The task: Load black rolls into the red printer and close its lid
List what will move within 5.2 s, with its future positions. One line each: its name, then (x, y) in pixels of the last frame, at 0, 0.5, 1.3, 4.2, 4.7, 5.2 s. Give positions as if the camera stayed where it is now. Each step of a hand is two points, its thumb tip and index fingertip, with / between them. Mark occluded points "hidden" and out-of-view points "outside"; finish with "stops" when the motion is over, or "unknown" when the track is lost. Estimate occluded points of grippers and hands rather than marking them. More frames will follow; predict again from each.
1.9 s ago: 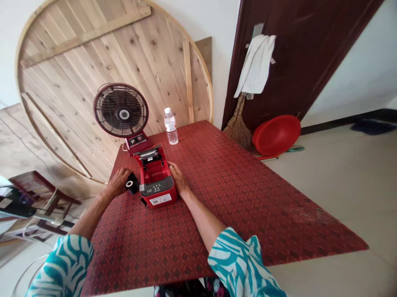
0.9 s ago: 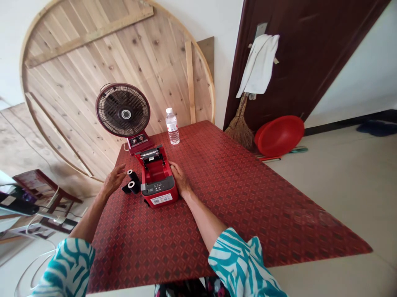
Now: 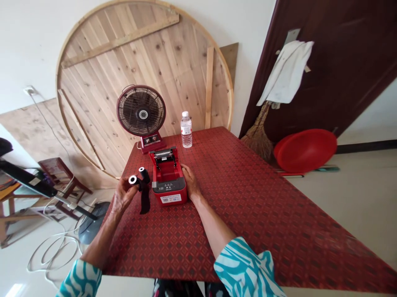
black roll with white core: (135, 182) (165, 174) (168, 178) hidden (168, 182) (168, 182)
left hand: (138, 184)/(134, 180) (166, 175)/(168, 172) (159, 180)/(167, 180) (156, 187)/(158, 176) (156, 187)/(158, 175) (154, 177)/(156, 172)

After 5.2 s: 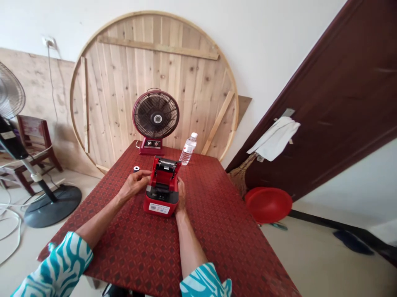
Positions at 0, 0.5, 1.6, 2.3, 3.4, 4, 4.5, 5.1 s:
black roll with white core: (161, 187) (161, 184) (128, 176) (133, 178) stops
black roll with white core: (136, 170) (136, 170) (136, 170) (137, 171) (165, 180) (169, 185) stops
left hand: (152, 178)/(153, 174) (162, 186)/(166, 188) (131, 176)/(127, 171) (137, 173)/(138, 171) (164, 184)/(167, 185) (162, 197)/(165, 193) (160, 199)/(161, 189) (153, 190)/(155, 179)

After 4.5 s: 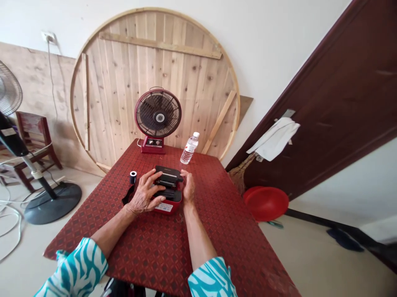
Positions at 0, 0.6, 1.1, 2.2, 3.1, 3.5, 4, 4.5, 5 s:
left hand: (164, 197)/(165, 188) (157, 188)/(159, 178) (148, 183)/(152, 176) (144, 181)/(150, 187) (143, 178)/(152, 177) (168, 175)/(167, 174) (174, 170)/(172, 170) unknown

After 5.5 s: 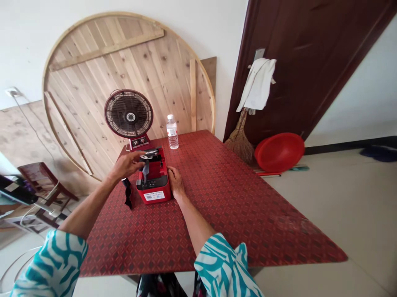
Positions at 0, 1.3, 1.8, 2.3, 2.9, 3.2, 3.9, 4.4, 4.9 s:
black roll with white core: (125, 181) (126, 182) (142, 170) (153, 173) (153, 178) stops
black roll with white core: (145, 161) (133, 175) stops
left hand: (143, 164)/(145, 156) (129, 186)/(127, 179) (141, 173)/(141, 165) (150, 178)/(156, 177) (145, 185)/(150, 180) (145, 186)/(150, 181) (146, 187)/(145, 178) (132, 186)/(134, 176) (139, 181)/(140, 176)
right hand: (170, 170)/(166, 168) (170, 171)/(166, 168) (170, 171)/(166, 168) (170, 170)/(165, 167) (171, 170)/(169, 166) (168, 155)/(167, 151) (170, 166)/(164, 167) (173, 170)/(171, 164) (172, 171)/(169, 168)

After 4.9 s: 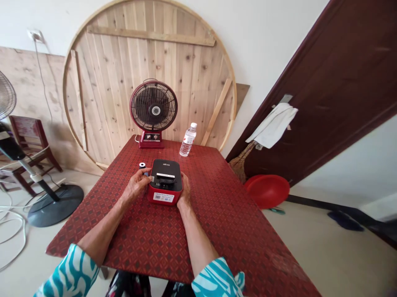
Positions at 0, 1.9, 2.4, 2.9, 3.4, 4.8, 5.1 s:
black roll with white core: (165, 178) (165, 178) (165, 178) (163, 177) (166, 171) (133, 178) hidden
black roll with white core: (143, 167) (143, 167) (143, 167) (143, 167) (143, 167) (141, 165) (147, 160)
left hand: (154, 177)/(151, 170) (153, 180)/(152, 174) (154, 168)/(155, 166) (163, 176)/(168, 178) (165, 174)/(170, 170) (144, 165)/(142, 164) (151, 162)/(151, 153)

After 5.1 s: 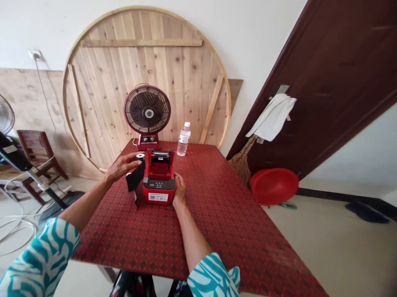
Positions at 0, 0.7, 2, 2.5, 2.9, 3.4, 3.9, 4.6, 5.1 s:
black roll with white core: (140, 162) (158, 174) hidden hidden hidden hidden hidden (160, 177) (160, 177)
left hand: (143, 163)/(145, 155) (163, 176)/(165, 177) (154, 189)/(150, 175) (153, 191)/(151, 178) (142, 178)/(143, 173) (144, 175)/(142, 172) (149, 180)/(144, 181) (149, 179)/(144, 179) (148, 178)/(145, 177)

